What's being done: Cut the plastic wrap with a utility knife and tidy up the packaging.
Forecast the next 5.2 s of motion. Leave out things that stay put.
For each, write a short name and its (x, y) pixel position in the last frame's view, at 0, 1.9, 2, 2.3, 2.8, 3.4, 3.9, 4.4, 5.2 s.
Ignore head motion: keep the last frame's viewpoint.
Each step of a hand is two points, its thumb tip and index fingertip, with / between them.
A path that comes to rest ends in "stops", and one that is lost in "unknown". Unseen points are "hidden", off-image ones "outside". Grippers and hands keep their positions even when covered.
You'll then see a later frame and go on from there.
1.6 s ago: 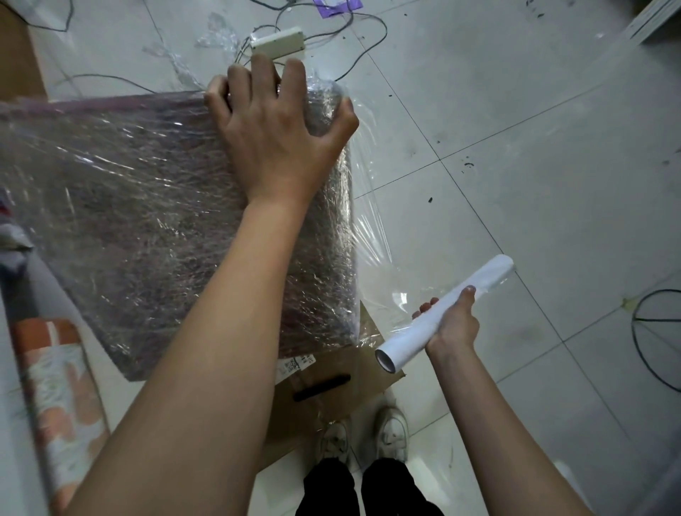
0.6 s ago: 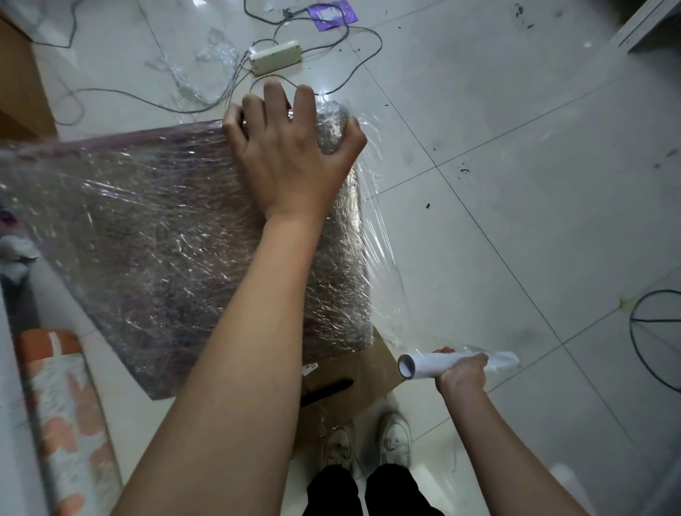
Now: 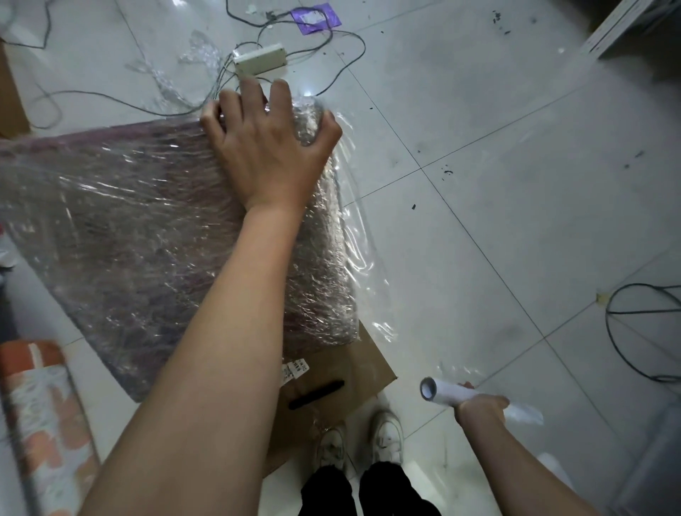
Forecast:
printed cardboard box wrapped in plastic film: (191, 239) (201, 281) (196, 285) (182, 277) (180, 265) (188, 257) (194, 248) (212, 244) (208, 262)
white roll of plastic wrap: (479, 401) (333, 401) stops
left hand: (321, 105)/(274, 97) (333, 143)/(290, 137) (334, 147)/(290, 141) (335, 154)/(296, 144) (334, 147)/(304, 111) (353, 153)/(342, 159) (354, 137)/(338, 152) (349, 133)/(334, 148) (346, 151)/(341, 157)

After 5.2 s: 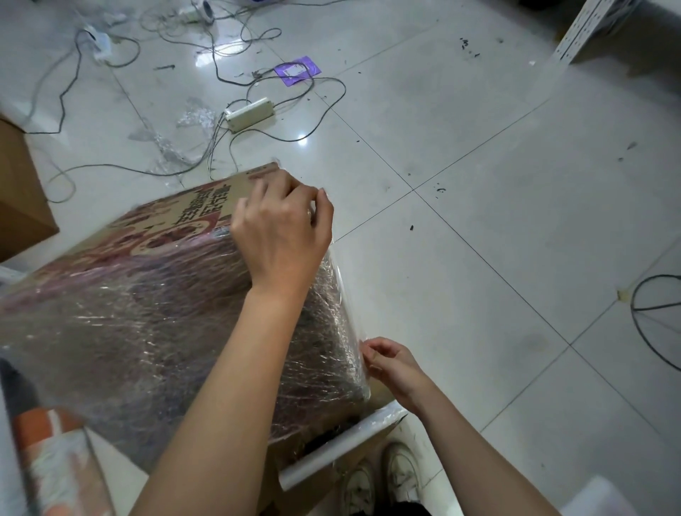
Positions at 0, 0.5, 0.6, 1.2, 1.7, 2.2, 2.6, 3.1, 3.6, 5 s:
printed cardboard box wrapped in plastic film: (191, 314) (185, 318) (190, 320) (186, 316) (174, 309) (188, 309) (192, 306) (194, 310) (199, 316) (217, 324)
left hand: (313, 191)/(311, 197) (306, 202)/(315, 192) (312, 198)/(316, 196) (307, 191)/(311, 191) (302, 195)/(301, 175) (305, 190)/(295, 167) (302, 176)/(293, 174) (303, 171)/(290, 173) (310, 188)/(302, 196) (97, 390)/(95, 398)
right hand: (359, 351)/(358, 350) (362, 353)/(357, 347) (364, 344)/(354, 347) (381, 235)/(344, 220) (349, 306)/(344, 281) (361, 318)/(347, 336) (356, 350)/(361, 323) (384, 341)/(364, 334) (373, 371)/(358, 369) (349, 275)/(321, 288)

